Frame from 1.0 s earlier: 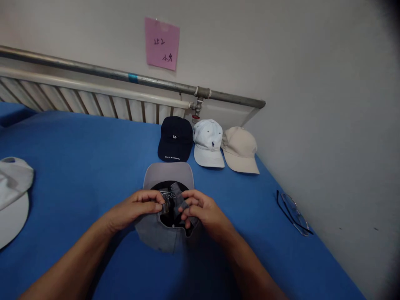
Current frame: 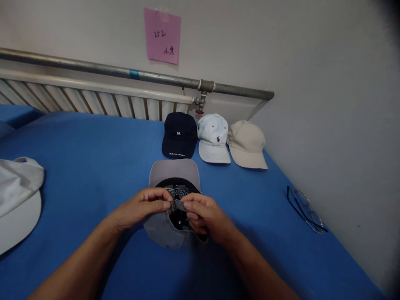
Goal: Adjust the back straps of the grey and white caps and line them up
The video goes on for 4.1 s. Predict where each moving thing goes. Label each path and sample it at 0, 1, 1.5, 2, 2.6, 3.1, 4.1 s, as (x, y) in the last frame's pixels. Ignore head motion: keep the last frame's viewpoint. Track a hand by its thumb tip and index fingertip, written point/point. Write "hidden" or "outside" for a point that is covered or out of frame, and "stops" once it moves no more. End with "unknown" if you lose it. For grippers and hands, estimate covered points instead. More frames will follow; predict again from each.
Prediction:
left hand: (172, 204)/(170, 208) (172, 219)/(171, 223) (173, 215)/(168, 219) (173, 212)/(168, 216) (175, 210)/(167, 215) (175, 220)/(171, 223) (169, 225)/(169, 223)
right hand: (183, 203)/(182, 205) (178, 218)/(180, 220) (176, 216)/(178, 218) (177, 213)/(178, 209) (180, 212)/(174, 204) (179, 216)/(177, 213) (179, 213)/(179, 214)

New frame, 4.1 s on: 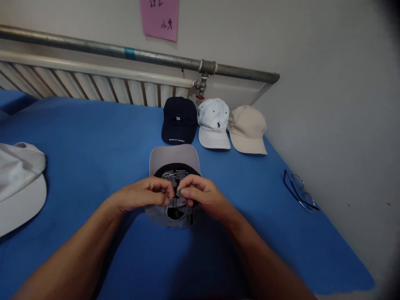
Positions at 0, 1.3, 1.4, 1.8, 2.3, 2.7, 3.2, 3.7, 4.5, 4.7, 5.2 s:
left hand: (170, 202)/(171, 201) (176, 208)/(171, 205) (176, 207)/(172, 204) (175, 201)/(172, 201) (175, 194)/(170, 197) (170, 192)/(170, 193) (173, 193)/(171, 194) (165, 192)/(164, 192) (172, 196)/(168, 199) (169, 199)/(168, 200) (176, 202)/(175, 195)
right hand: (180, 191)/(180, 192) (177, 202)/(180, 199) (176, 201)/(180, 196) (175, 198)/(179, 194) (172, 204)/(169, 194) (173, 199)/(172, 190) (176, 198)/(170, 190) (179, 197)/(175, 194) (178, 202)/(171, 193) (183, 199)/(172, 190) (186, 195)/(181, 191)

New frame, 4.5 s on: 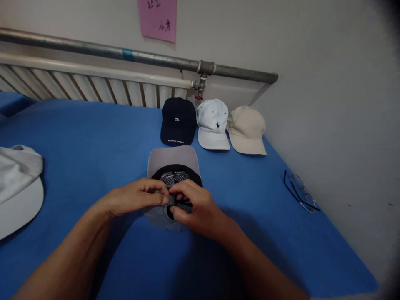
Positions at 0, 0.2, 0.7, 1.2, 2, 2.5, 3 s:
left hand: (171, 199)/(167, 202) (167, 201)/(167, 202) (174, 205)/(174, 198) (177, 196)/(176, 204) (185, 204)/(177, 204) (188, 202)/(184, 202) (187, 206)/(187, 211)
right hand: (177, 205)/(170, 196) (182, 201)/(171, 192) (185, 198)/(180, 193) (188, 195)/(187, 192) (185, 194)/(184, 193) (189, 192)/(190, 188) (191, 195)/(194, 191)

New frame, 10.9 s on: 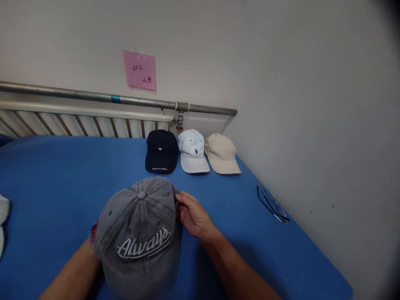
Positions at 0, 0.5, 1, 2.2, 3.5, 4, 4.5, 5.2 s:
grey Always cap: (139, 238) (144, 236) (153, 228) (158, 228) (159, 228) (127, 196) (102, 133) (121, 156)
right hand: (175, 195)/(178, 197) (179, 195)/(182, 194) (182, 193)/(184, 189) (184, 196)/(184, 189) (180, 256)/(184, 271) (142, 209)/(159, 215) (113, 144)/(119, 148) (129, 163)/(126, 166)

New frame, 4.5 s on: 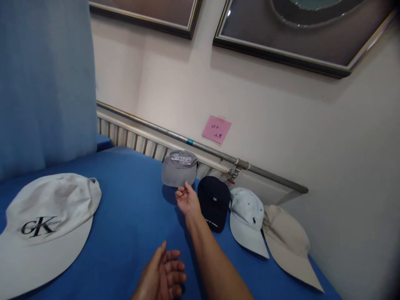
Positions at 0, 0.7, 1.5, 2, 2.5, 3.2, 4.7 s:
grey Always cap: (179, 168) (180, 190) stops
white CK cap: (47, 229) (47, 229) (47, 229) (47, 229) (47, 229) (81, 236) outside
left hand: (167, 241)/(178, 252) (168, 239)/(178, 252) (163, 237)/(164, 247) (124, 246)/(121, 248) outside outside/(67, 299) unknown
right hand: (184, 181)/(188, 187) (185, 202)/(183, 205) outside/(184, 298) unknown

